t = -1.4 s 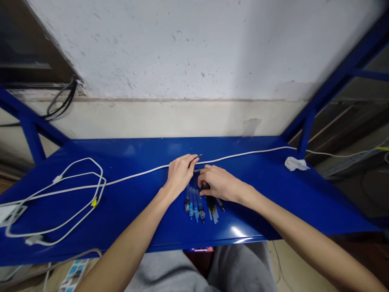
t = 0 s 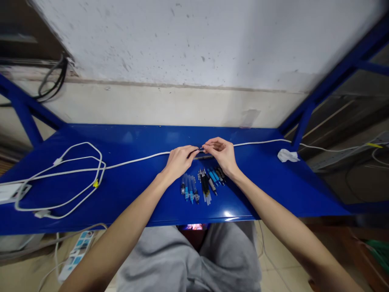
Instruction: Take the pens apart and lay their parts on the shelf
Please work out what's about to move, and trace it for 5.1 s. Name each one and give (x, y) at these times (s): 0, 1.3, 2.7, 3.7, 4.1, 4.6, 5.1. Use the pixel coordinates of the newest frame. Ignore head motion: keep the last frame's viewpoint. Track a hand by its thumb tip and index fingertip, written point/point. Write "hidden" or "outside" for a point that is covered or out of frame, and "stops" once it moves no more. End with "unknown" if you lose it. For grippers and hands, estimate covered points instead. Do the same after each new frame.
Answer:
clear pen barrel with dark clip: (193, 152) (194, 154) (193, 155) (196, 155) (194, 153) (194, 152) (200, 148)
black pen grip with tip: (222, 174) hidden (222, 173) (212, 145) (213, 144) (213, 146) (213, 148)
left hand: (198, 152)/(200, 151) (200, 153)/(203, 154) (199, 153)/(201, 154) (202, 155)/(204, 155) (200, 151)/(201, 152) (200, 150)/(200, 153) (205, 164)/(214, 144)
right hand: (202, 146)/(206, 145) (201, 149)/(203, 156) (220, 187)/(218, 163) (213, 135)/(208, 148) (209, 140)/(208, 145) (208, 144)/(206, 145) (201, 151)/(201, 158)

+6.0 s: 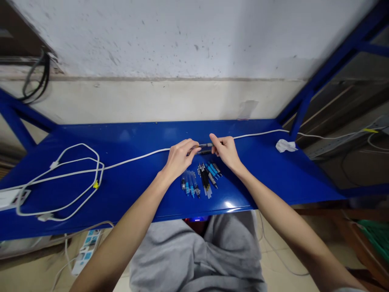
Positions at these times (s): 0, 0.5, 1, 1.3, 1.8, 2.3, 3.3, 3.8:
clear pen barrel with dark clip: (200, 147) (198, 145) (196, 143) (196, 140) (199, 143) (196, 153) (198, 148) (194, 148)
clear pen barrel with dark clip: (183, 182) (183, 182) (183, 182) (183, 182) (183, 182) (183, 182) (183, 182) (183, 171)
left hand: (200, 147)/(199, 147) (200, 146)/(197, 146) (199, 144)/(196, 145) (197, 142)/(197, 141) (197, 145)/(197, 145) (196, 158)/(196, 158) (191, 150)/(193, 152) (183, 168)/(183, 165)
right hand: (209, 135)/(211, 151) (206, 138)/(209, 151) (205, 140)/(209, 151) (205, 139)/(206, 142) (208, 137)/(210, 149) (202, 148)/(209, 153) (202, 150)/(203, 151) (204, 143)/(204, 149)

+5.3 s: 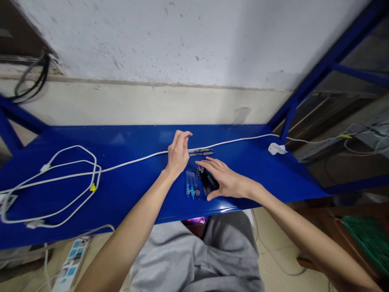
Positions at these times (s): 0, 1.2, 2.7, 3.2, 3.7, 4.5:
black ink refill: hidden (201, 177) (209, 137) (210, 137) (212, 135) (202, 147)
left hand: (187, 138)/(193, 136) (186, 142)/(194, 139) (201, 147)/(205, 149) (200, 148)/(206, 149) (201, 146)/(204, 144) (202, 150)/(202, 152)
right hand: (206, 200)/(196, 163) (207, 195)/(194, 163) (200, 146)/(205, 136) (202, 145)/(207, 136) (209, 139)/(210, 134) (203, 144)/(206, 152)

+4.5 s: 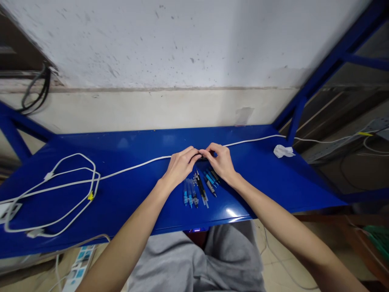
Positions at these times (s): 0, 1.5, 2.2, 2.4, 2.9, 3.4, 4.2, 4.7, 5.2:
clear pen barrel with dark clip: (194, 156) (188, 151) (188, 152) (188, 153) (190, 152) (190, 153) (193, 154) stops
left hand: (200, 155)/(200, 157) (191, 149)/(194, 154) (191, 149)/(193, 154) (191, 149)/(193, 154) (191, 150)/(193, 155) (191, 151)/(194, 156) (194, 153)/(200, 153) (197, 154)/(201, 153) (199, 154)/(200, 157)
right hand: (201, 149)/(205, 157) (193, 184)/(193, 176) (194, 185)/(194, 179) (194, 183)/(194, 180) (196, 158)/(197, 160) (202, 149)/(200, 151) (203, 148)/(203, 147) (199, 150)/(201, 148) (206, 154)/(206, 157)

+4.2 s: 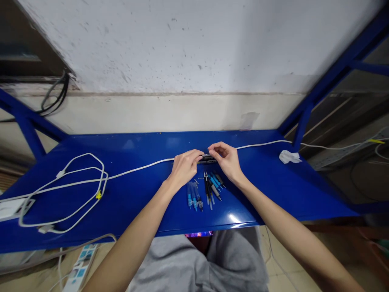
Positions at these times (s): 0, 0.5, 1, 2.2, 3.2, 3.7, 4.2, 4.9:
gray pen grip with tip: (216, 191) (216, 191) (216, 191) (210, 153) (210, 158) (212, 159) (213, 159) (221, 152)
left hand: (199, 156)/(205, 156) (202, 157)/(206, 157) (203, 158)/(204, 160) (203, 157)/(204, 161) (200, 160)/(206, 152) (201, 163)/(213, 146) (205, 168)/(218, 147) (200, 154)/(201, 154)
right hand: (208, 151)/(208, 150) (205, 153)/(206, 151) (211, 157)/(211, 160) (215, 143)/(210, 153) (200, 161)/(200, 159) (202, 160)/(201, 160) (201, 160)/(199, 160) (209, 150)/(213, 155)

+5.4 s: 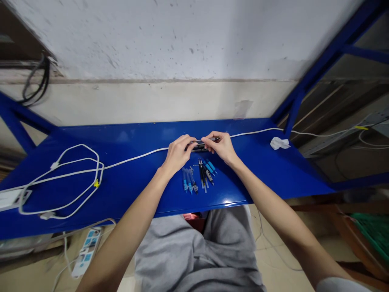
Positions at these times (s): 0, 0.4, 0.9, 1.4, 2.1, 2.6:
clear pen barrel with dark clip: (198, 142) (197, 139) (196, 139) (198, 140) (197, 141) (192, 155)
gray pen grip with tip: (214, 140) (211, 139) (212, 137) (212, 139) (211, 140) (206, 154)
left hand: (196, 143)/(198, 144) (196, 142)/(197, 142) (192, 137)/(192, 143) (196, 141)/(195, 142) (195, 141)/(196, 143) (192, 157)/(191, 157)
right hand: (202, 138)/(205, 144) (200, 142)/(200, 139) (201, 140)/(202, 138) (206, 132)/(208, 145) (203, 136)/(206, 144) (199, 155)/(200, 155)

